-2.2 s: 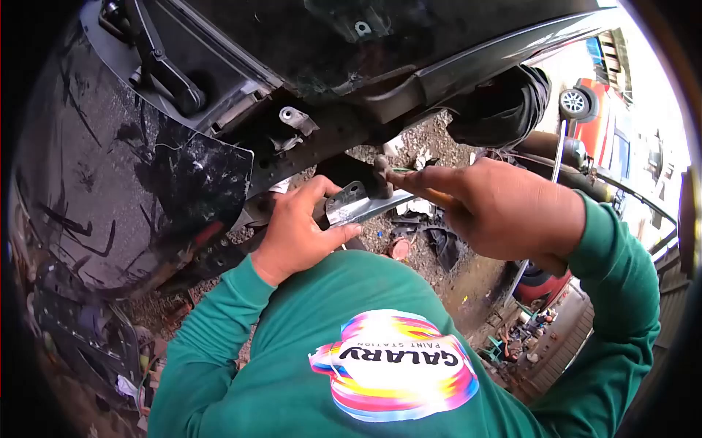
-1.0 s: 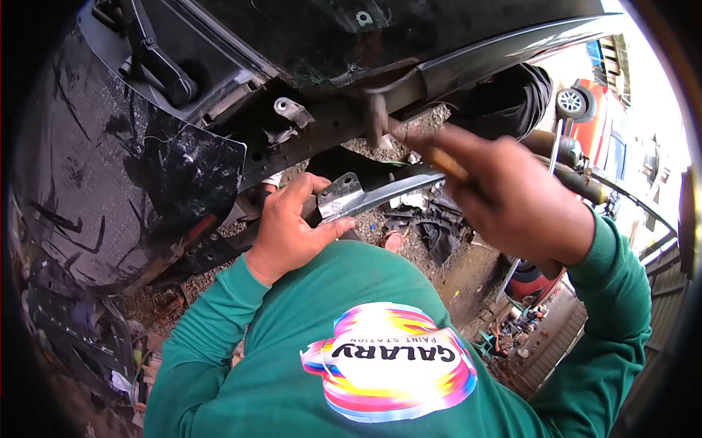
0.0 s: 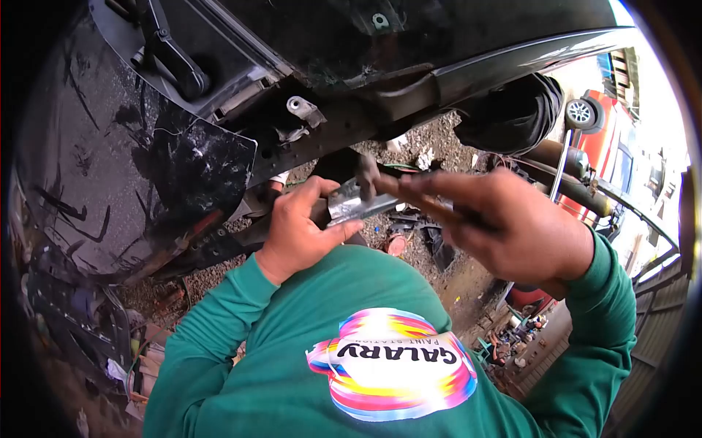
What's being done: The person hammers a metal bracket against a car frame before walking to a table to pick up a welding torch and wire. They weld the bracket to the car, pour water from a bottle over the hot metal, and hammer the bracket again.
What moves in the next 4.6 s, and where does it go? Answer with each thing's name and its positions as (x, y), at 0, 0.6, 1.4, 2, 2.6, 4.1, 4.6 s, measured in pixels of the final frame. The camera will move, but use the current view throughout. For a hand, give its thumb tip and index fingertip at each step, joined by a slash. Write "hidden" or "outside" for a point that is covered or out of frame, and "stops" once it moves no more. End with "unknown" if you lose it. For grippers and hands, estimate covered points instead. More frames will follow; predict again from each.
ball-peen hammer with wooden handle: (411, 197) (334, 164) (317, 164) (327, 201) (312, 169) (304, 186) (302, 193)
steel dolly block: hidden (295, 196) hidden hidden (309, 216) (320, 220) (320, 218)
dark car fender panel with metal bracket: (356, 208) (333, 202) (335, 207) (336, 225) (331, 213) stops
left hand: (357, 222)/(338, 193) (302, 196)/(303, 175) (342, 231)/(320, 193) (344, 236)/(335, 207) (336, 238)/(310, 202) (343, 231)/(312, 208) (345, 240)/(321, 195)
right hand: (454, 236)/(413, 198) (360, 202)/(344, 171) (362, 191)/(338, 165) (355, 215)/(347, 199) (340, 203)/(337, 202) (339, 208)/(346, 208) (340, 212)/(347, 205)

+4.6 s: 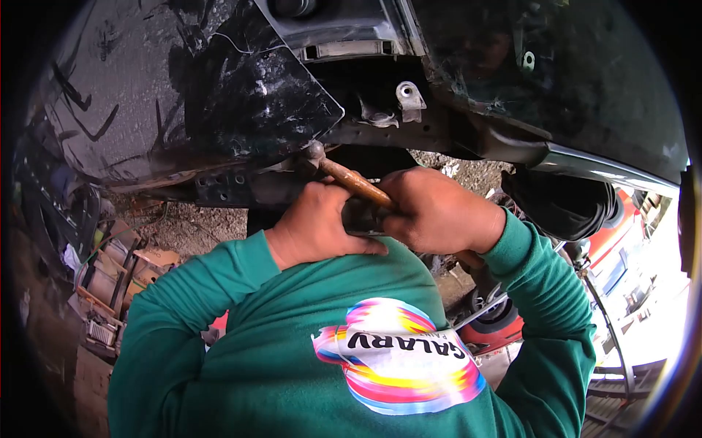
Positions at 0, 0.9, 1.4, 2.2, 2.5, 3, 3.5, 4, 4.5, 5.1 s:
ball-peen hammer with wooden handle: (356, 184) (432, 218) (487, 228) (450, 305) (397, 282) (389, 376) (386, 330) (390, 299) (396, 246) (416, 238)
steel dolly block: (360, 215) (355, 197) (356, 180) (359, 155) (369, 148) hidden hidden hidden hidden hidden
dark car fender panel with metal bracket: (375, 222) (400, 213) (407, 199) (406, 201) (405, 196) (398, 193) (396, 192) (397, 190) (400, 187) (394, 184)
left hand: (375, 249)/(372, 192) (357, 203)/(386, 187) (403, 173)/(431, 161) (382, 165)/(379, 138) (384, 161)/(392, 139) (405, 160)/(415, 150) (403, 156)/(416, 154) (405, 156)/(417, 159) (412, 158)/(420, 176) (403, 158)/(411, 172)
right hand: (391, 225)/(398, 218) (482, 263)/(451, 199) (483, 288)/(494, 223) (432, 327)/(450, 284) (406, 299)/(413, 282) (395, 342)/(404, 342) (401, 306)/(407, 301) (394, 300)/(405, 295) (405, 268)/(416, 261) (412, 252)/(421, 244)

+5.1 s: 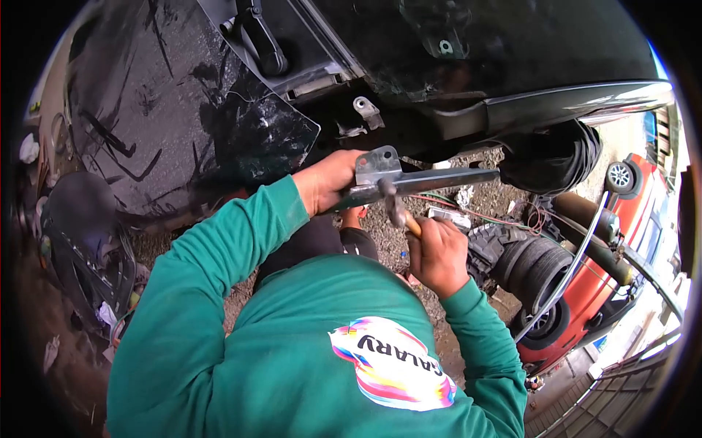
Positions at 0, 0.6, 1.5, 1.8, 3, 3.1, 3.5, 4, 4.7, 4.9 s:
ball-peen hammer with wooden handle: (411, 224) (404, 247) (391, 271) (399, 295) (448, 237) (447, 238) (458, 233) (454, 224) (441, 229) (434, 238)
steel dolly block: hidden hidden hidden hidden (369, 165) (364, 167) (348, 183) (352, 194) (339, 179) (300, 198)
dark car fender panel with metal bracket: (380, 182) (382, 188) (384, 192) (386, 194) (391, 197) (389, 196) (386, 191) (385, 184) stops
left hand: (382, 160)/(390, 168) (380, 165)/(389, 175) (379, 174)/(386, 186) (379, 180)/(389, 189) (369, 174)/(379, 167) (365, 175)/(378, 163) (334, 187)/(372, 179) (354, 185)/(396, 167) (330, 204)/(342, 168) (284, 222)/(310, 175)
right hand: (411, 238)/(417, 228) (411, 259)/(414, 248) (399, 274)/(404, 267) (401, 277)/(407, 269) (436, 254)/(441, 247) (437, 255)/(442, 248) (443, 250)/(448, 243) (439, 244)/(444, 234) (435, 252)/(435, 243) (427, 253)/(430, 250)

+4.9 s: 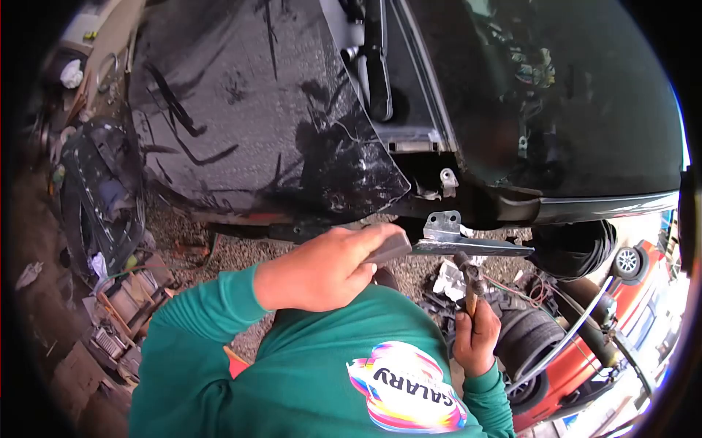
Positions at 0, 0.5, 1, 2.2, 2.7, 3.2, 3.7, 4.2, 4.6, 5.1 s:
ball-peen hammer with wooden handle: (472, 300) (475, 316) (500, 294) (484, 243) (445, 214) (415, 237) (408, 245) (412, 239) (417, 236) (419, 234)
steel dolly block: (388, 247) outside outside hidden hidden hidden hidden hidden hidden hidden
dark car fender panel with metal bracket: (444, 240) (444, 240) (444, 240) hidden (436, 259) (425, 267) (422, 272) (424, 269) (425, 272) (429, 264)
left hand: (368, 264)/(402, 231) outside outside (462, 265)/(443, 235) (443, 281)/(422, 252) (429, 280)/(418, 267) (431, 277)/(412, 267) (425, 281)/(418, 270) (423, 288)/(416, 275) (423, 281)/(418, 267)
right hand: (464, 311)/(465, 309) (462, 331)/(469, 328) (487, 309)/(496, 303) (497, 254)/(504, 238) (462, 247)/(459, 227) (437, 260)/(441, 258) (433, 266)/(428, 269) (436, 268)/(431, 265) (440, 269)/(429, 263) (442, 259)/(428, 260)

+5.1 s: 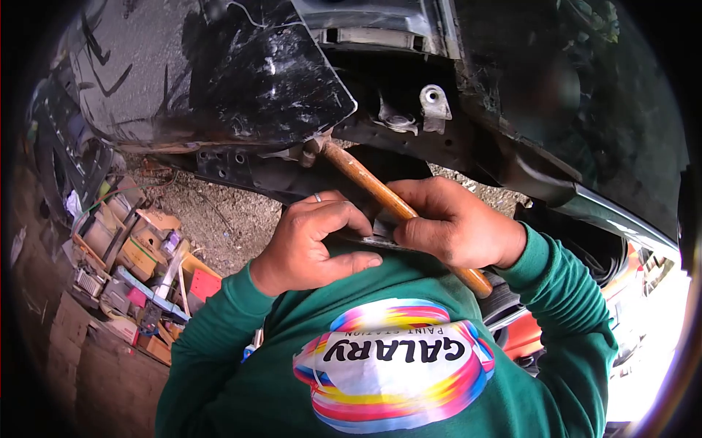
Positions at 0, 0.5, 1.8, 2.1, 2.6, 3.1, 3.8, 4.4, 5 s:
ball-peen hammer with wooden handle: (373, 186) (403, 175) (402, 192) (437, 332) (364, 282) (304, 380) (294, 391) (424, 320) (453, 298)
dark car fender panel with metal bracket: (381, 237) (396, 227) (390, 230) (406, 229) (387, 206) (383, 201) (385, 211) (394, 217) (404, 213)
left hand: (371, 256)/(364, 235) (377, 214)/(386, 186) (351, 176)/(391, 178) (407, 192)/(409, 221) (445, 223)/(395, 215) (436, 219)/(394, 221) (430, 234)/(392, 233) (430, 220)/(394, 229) (371, 244)/(392, 209)
right hand: (402, 236)/(382, 229) (432, 242)/(408, 211) (437, 255)/(422, 208) (460, 329)/(456, 315) (384, 328)/(405, 313) (359, 388)/(371, 388) (349, 387)/(360, 388) (411, 336)/(421, 330) (442, 315)/(448, 306)

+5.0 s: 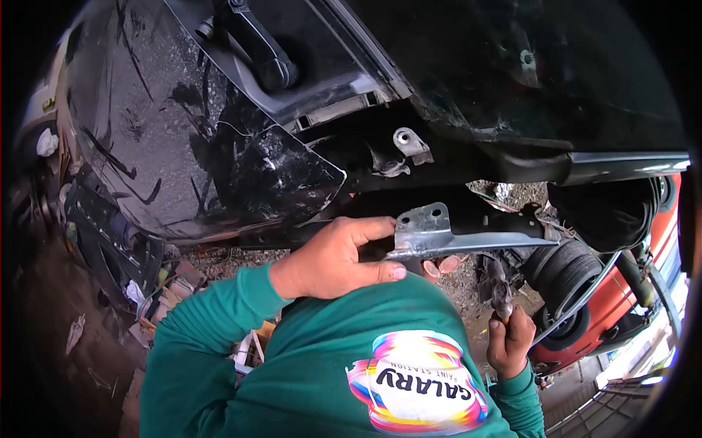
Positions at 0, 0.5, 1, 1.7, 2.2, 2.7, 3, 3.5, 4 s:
ball-peen hammer with wooden handle: (501, 301) (517, 283) (517, 280) outside outside outside stops
dark car fender panel with metal bracket: (426, 240) (432, 254) (431, 251) (434, 221) (430, 203) (423, 220) (413, 194) stops
left hand: (400, 276)/(413, 241) (406, 283)/(411, 246) (407, 290)/(414, 223) (411, 251)/(415, 258) (395, 231)/(412, 240) (338, 273)/(351, 248) (301, 291)/(303, 278) (285, 339)/(279, 331) (272, 365)/(270, 362)
right hand: (494, 320)/(498, 309) (503, 294)/(508, 285) (512, 305)/(517, 281) (357, 17)/outside (360, 28)/outside (548, 350)/(583, 335) (461, 310)/(462, 302) (460, 310)/(461, 304) (419, 274)/(425, 270)

